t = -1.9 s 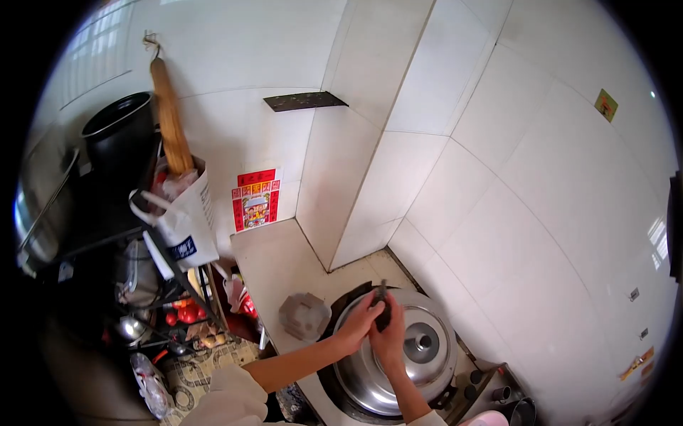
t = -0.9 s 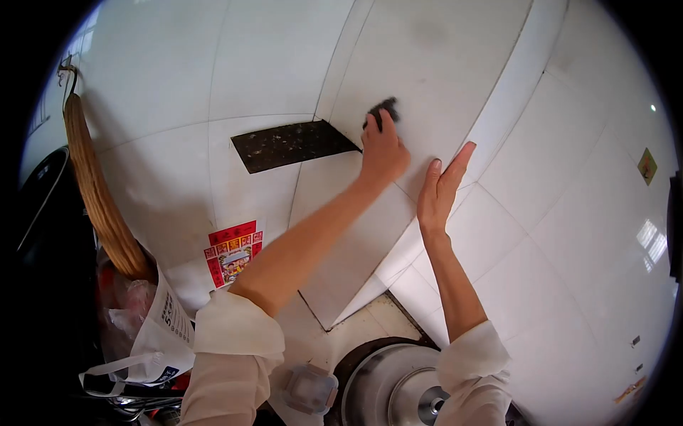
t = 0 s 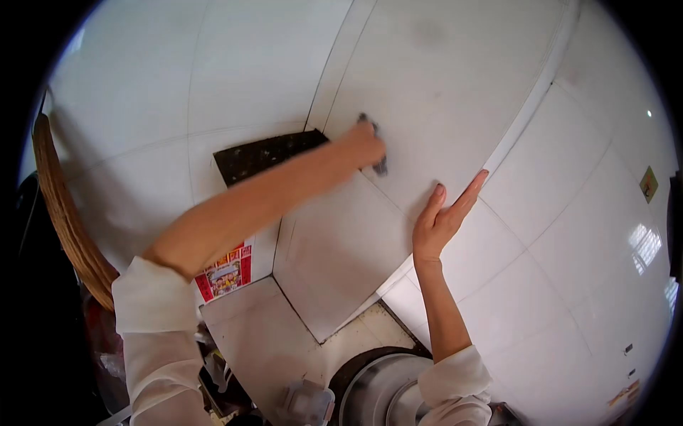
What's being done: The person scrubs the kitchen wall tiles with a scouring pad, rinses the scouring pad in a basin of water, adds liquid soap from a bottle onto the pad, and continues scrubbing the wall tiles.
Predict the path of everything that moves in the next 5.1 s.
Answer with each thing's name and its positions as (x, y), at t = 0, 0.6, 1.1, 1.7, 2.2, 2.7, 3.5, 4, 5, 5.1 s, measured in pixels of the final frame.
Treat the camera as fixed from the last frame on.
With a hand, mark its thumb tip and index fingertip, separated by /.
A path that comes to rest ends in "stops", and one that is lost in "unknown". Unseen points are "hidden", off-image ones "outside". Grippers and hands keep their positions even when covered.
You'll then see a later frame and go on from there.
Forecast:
steel wool scouring pad: (374, 145) (375, 83) (343, 50) (337, 73) (458, 96) (458, 92) outside outside outside outside
left hand: (366, 143)/(366, 141) (384, 93)/(360, 75) (364, 58)/(339, 56) (346, 40)/(344, 50) (448, 126)/(456, 85) (440, 116)/(454, 75) outside outside outside outside

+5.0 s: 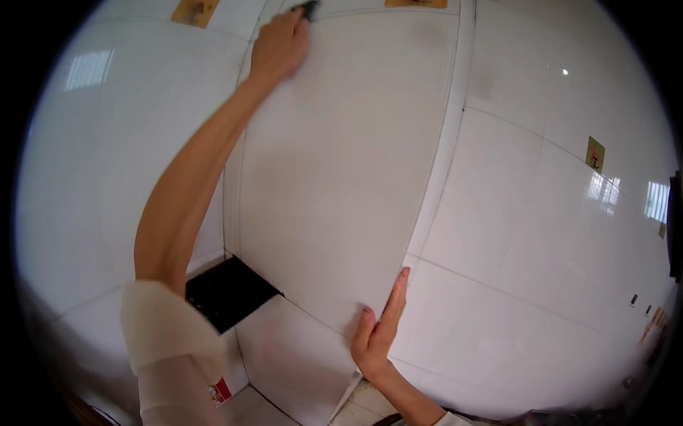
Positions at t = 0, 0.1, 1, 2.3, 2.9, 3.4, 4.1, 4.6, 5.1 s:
steel wool scouring pad: (305, 11) (285, 19) (310, 16) outside outside (381, 19) (446, 56) (439, 166) (348, 106)
left hand: (298, 22)/(297, 12) (284, 32)/(291, 21) (296, 29)/(309, 15) (293, 8)/(292, 5) (281, 10)/(282, 4) (382, 47)/(382, 14) (442, 97)/(449, 52) (426, 201)/(456, 159) (340, 139)/(360, 94)

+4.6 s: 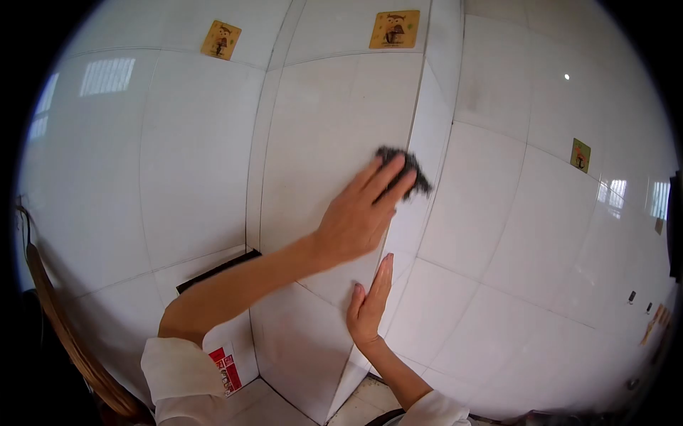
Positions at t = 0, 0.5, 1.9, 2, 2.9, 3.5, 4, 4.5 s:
steel wool scouring pad: (403, 171) (342, 131) (438, 49) (438, 50) (340, 26) (364, 11) outside hidden
left hand: (395, 197)/(415, 166) (337, 155)/(350, 122) (413, 58)/(417, 53) (414, 56)/(415, 52) (339, 39)/(348, 19) (362, 28)/(366, 13) (384, 6)/(387, 2) (386, 6)/(383, 1)

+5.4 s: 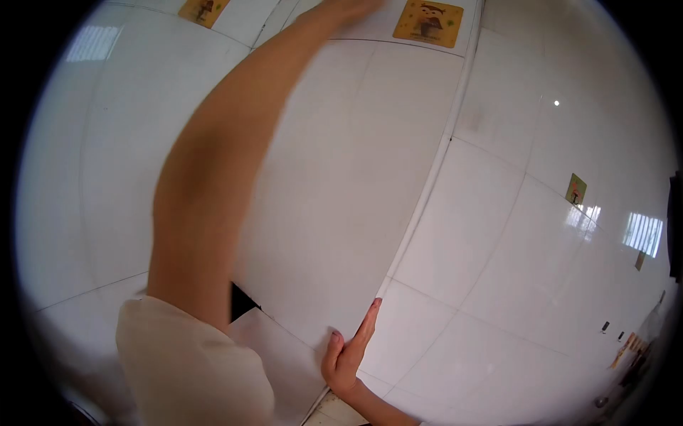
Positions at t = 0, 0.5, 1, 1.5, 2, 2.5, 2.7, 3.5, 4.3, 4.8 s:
steel wool scouring pad: hidden (298, 37) (364, 109) (331, 36) (442, 118) (247, 77) (293, 72) (363, 129) (289, 106) (321, 115)
left hand: outside (335, 64)/(315, 38) (350, 131)/(343, 87) (343, 61)/(334, 40) (442, 157)/(458, 112) (275, 89)/(260, 70) (304, 95)/(296, 61) (373, 187)/(366, 136) (315, 149)/(306, 122) (340, 154)/(326, 110)

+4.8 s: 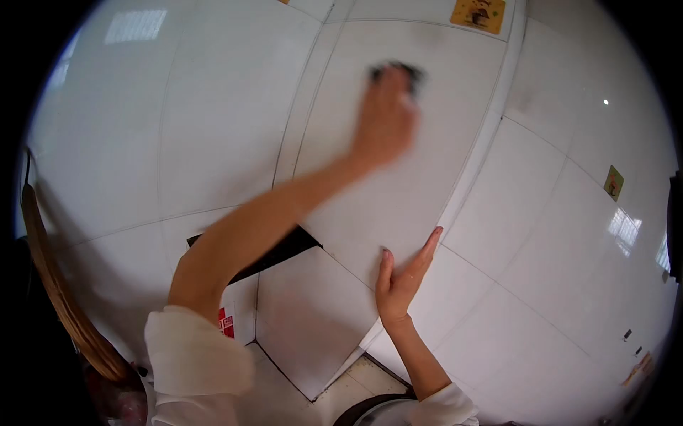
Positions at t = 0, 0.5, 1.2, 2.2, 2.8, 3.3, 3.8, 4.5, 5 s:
steel wool scouring pad: (397, 78) (307, 115) (337, 113) hidden outside outside outside outside outside
left hand: (411, 110)/(401, 75) (327, 123)/(308, 107) (364, 131)/(344, 112) unknown
right hand: (389, 251)/(436, 232) (391, 251)/(436, 232) (398, 253)/(435, 232) outside unknown

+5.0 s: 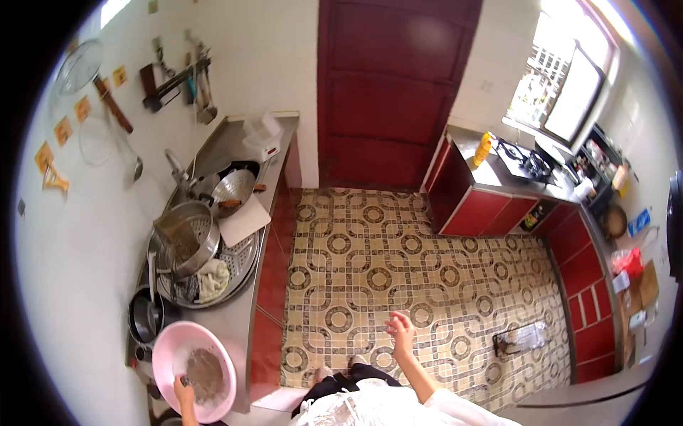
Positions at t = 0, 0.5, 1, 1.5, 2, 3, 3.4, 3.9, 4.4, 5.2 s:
steel wool scouring pad: (185, 381) (193, 380) (197, 382) (193, 383) (254, 323) (406, 173) (467, 199) (451, 170) (480, 139) (483, 138)
left hand: (186, 382)/(182, 375) (190, 383)/(187, 372) (193, 384)/(192, 375) (194, 385)/(193, 377) (177, 365)/(179, 364) (401, 169)/(400, 170) (470, 201)/(468, 194) (448, 164)/(449, 168) (476, 134)/(478, 136) (479, 134)/(480, 137)
right hand: (395, 318)/(393, 313) (412, 347)/(410, 341) (417, 304)/(410, 298) (407, 304)/(401, 302) (431, 322)/(426, 320) (505, 270)/(505, 269) (525, 236)/(525, 235) (529, 190)/(529, 189) (493, 132)/(494, 131) (489, 133)/(491, 132)

